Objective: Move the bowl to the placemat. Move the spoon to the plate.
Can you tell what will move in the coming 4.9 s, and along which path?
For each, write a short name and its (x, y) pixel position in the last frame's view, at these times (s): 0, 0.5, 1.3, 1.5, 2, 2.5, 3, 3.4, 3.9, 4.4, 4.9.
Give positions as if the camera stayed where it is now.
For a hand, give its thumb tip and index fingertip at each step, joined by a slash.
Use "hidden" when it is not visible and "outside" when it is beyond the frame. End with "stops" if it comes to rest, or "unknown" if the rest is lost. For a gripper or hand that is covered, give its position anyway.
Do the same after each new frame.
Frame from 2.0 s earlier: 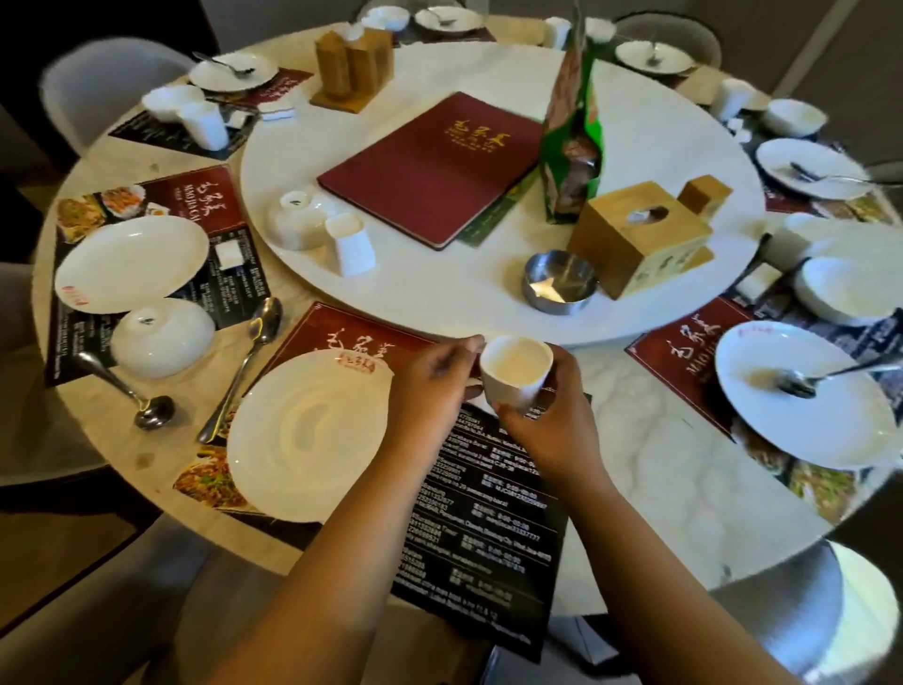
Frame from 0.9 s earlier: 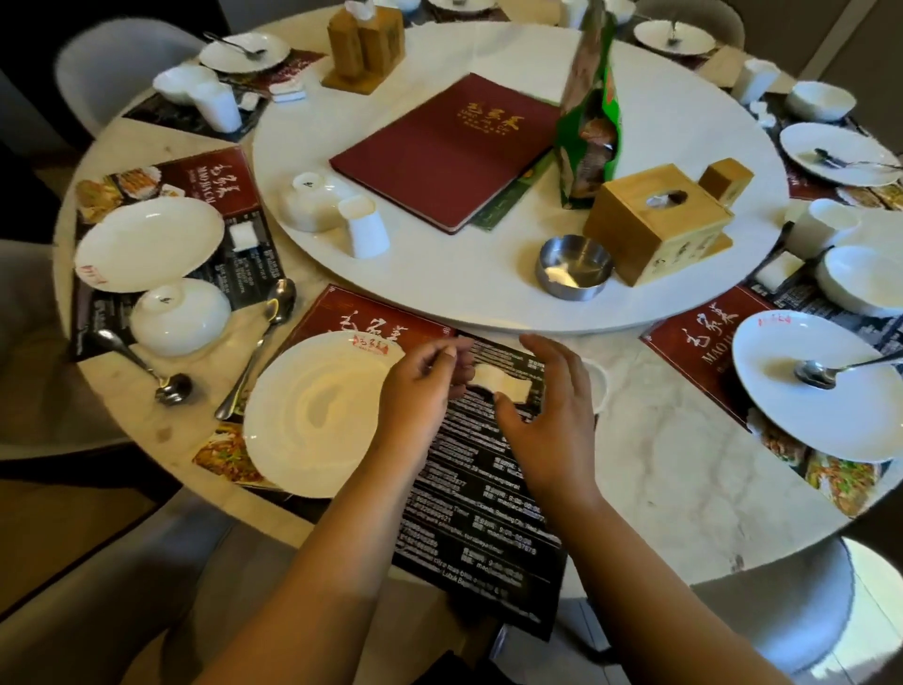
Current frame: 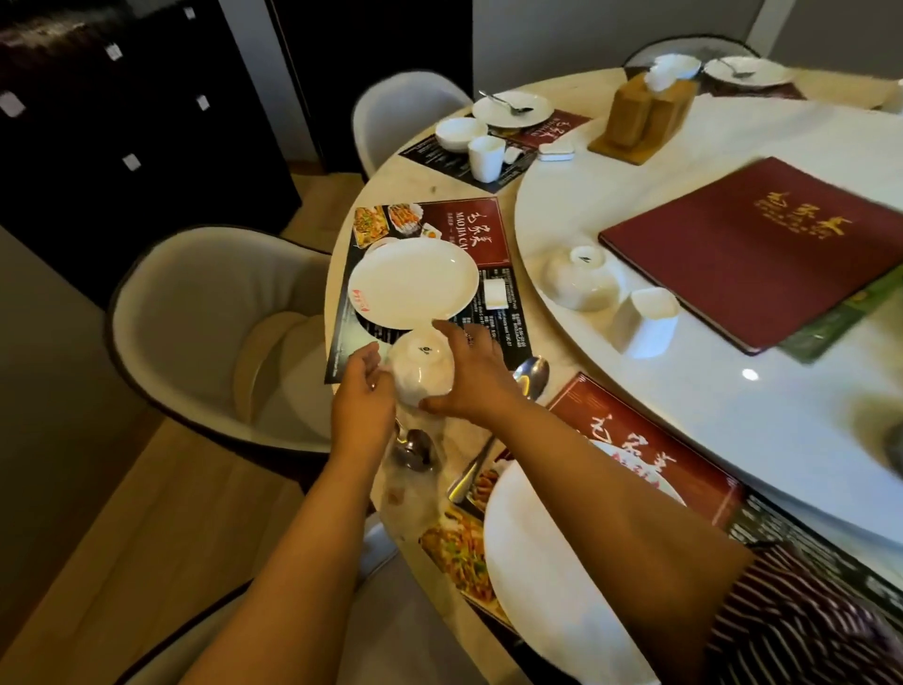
small white bowl: (423, 366) (424, 368) (679, 597) outside outside outside stops
left hand: (386, 370)/(380, 346) (379, 384)/(392, 351) (609, 553)/(606, 527) (703, 658)/(700, 607) outside/(759, 649) outside outside outside (109, 498)/(137, 491) (230, 390)/(237, 393) (370, 406)/(393, 401)
right hand: (421, 406)/(438, 322) (419, 407)/(438, 327) (807, 655)/(754, 611) outside outside outside outside outside (200, 598)/(200, 571) (289, 473)/(289, 450) (375, 466)/(373, 442)

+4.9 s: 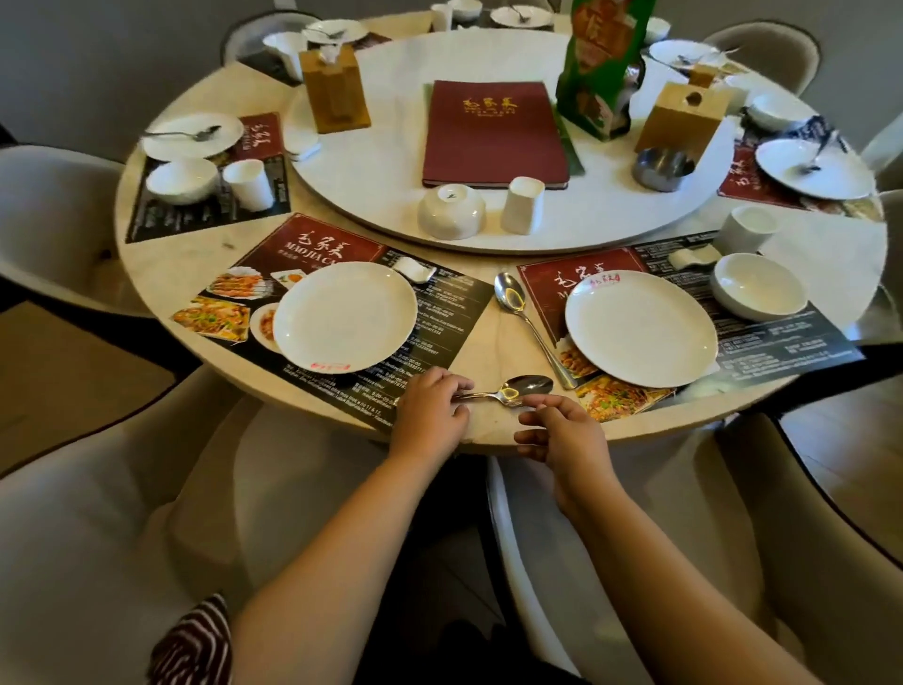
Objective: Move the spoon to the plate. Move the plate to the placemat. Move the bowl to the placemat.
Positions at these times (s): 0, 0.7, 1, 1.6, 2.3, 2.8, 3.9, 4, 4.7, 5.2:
metal spoon: (497, 393) (496, 349) (565, 324) (633, 346) stops
white plate with red logo: (344, 316) (344, 316) (344, 316) (344, 316) (344, 316) (349, 315) (290, 287) (290, 285) stops
small white bowl: (451, 210) (451, 210) (451, 210) (451, 210) (451, 210) (451, 210) (451, 210) (451, 210) (437, 208) (408, 199)
left hand: (466, 404)/(473, 384) (503, 348)/(500, 349) (548, 322)/(556, 319) (591, 318)/(592, 300) (475, 330)/(490, 321) (319, 318)/(324, 300) (235, 291)/(238, 268) (242, 285)/(250, 263) (398, 211)/(412, 194) (389, 200)/(394, 180)
right hand: (543, 411)/(524, 401) (503, 386)/(496, 386) (569, 362)/(564, 361) (642, 369)/(648, 371) (568, 407)/(581, 410) (396, 337)/(408, 324) (343, 303)/(354, 287) (343, 299)/(355, 284) (421, 226)/(453, 181) (388, 203)/(416, 183)

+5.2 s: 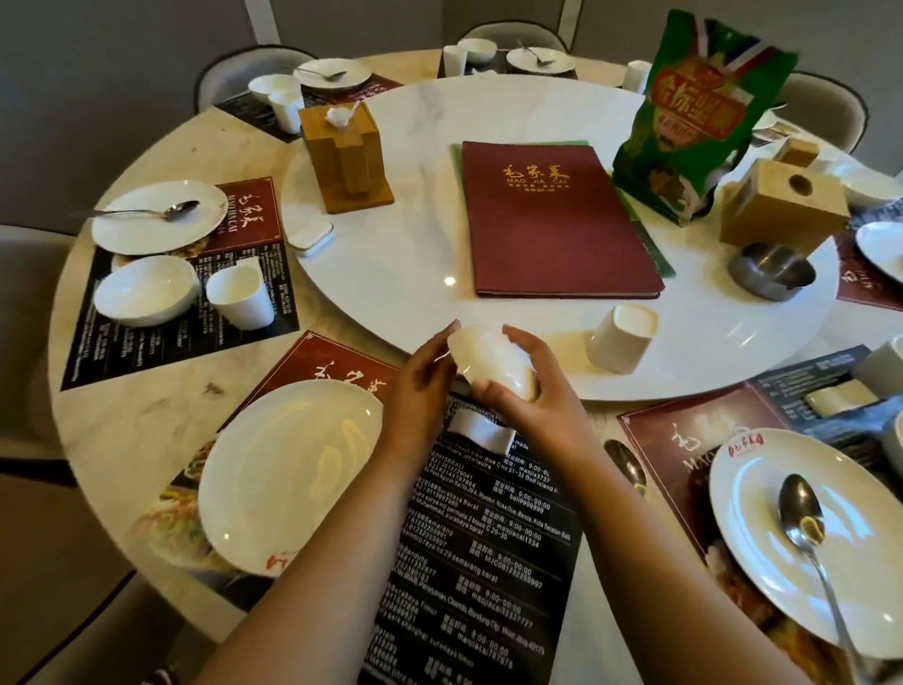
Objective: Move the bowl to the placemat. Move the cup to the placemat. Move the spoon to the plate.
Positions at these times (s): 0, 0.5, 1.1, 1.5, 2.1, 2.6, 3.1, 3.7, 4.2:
small white bowl: (492, 363) (472, 547) (468, 579) (488, 579) stops
white ceramic cup: (622, 338) (622, 338) (622, 338) (629, 339) (624, 333) (565, 449) (556, 473) (580, 488) hidden
metal spoon: (628, 469) (628, 469) (628, 469) (628, 469) (628, 469) (628, 469) (628, 469) (629, 477) (522, 621)
left hand: (456, 353)/(461, 322) (410, 516)/(412, 491) (411, 532)/(415, 499) (551, 391)/(576, 383) (565, 361)/(577, 362) (536, 425)/(537, 407) (523, 449)/(528, 431) (572, 436)/(587, 423) (509, 676)/(530, 672)
right hand: (473, 386)/(499, 334) (540, 514)/(519, 496) (537, 548)/(519, 524) (618, 366)/(644, 326) (626, 341)/(656, 313) (552, 484)/(585, 421) (540, 507)/(569, 435) (653, 461)/(642, 456) (582, 522)/(584, 518)

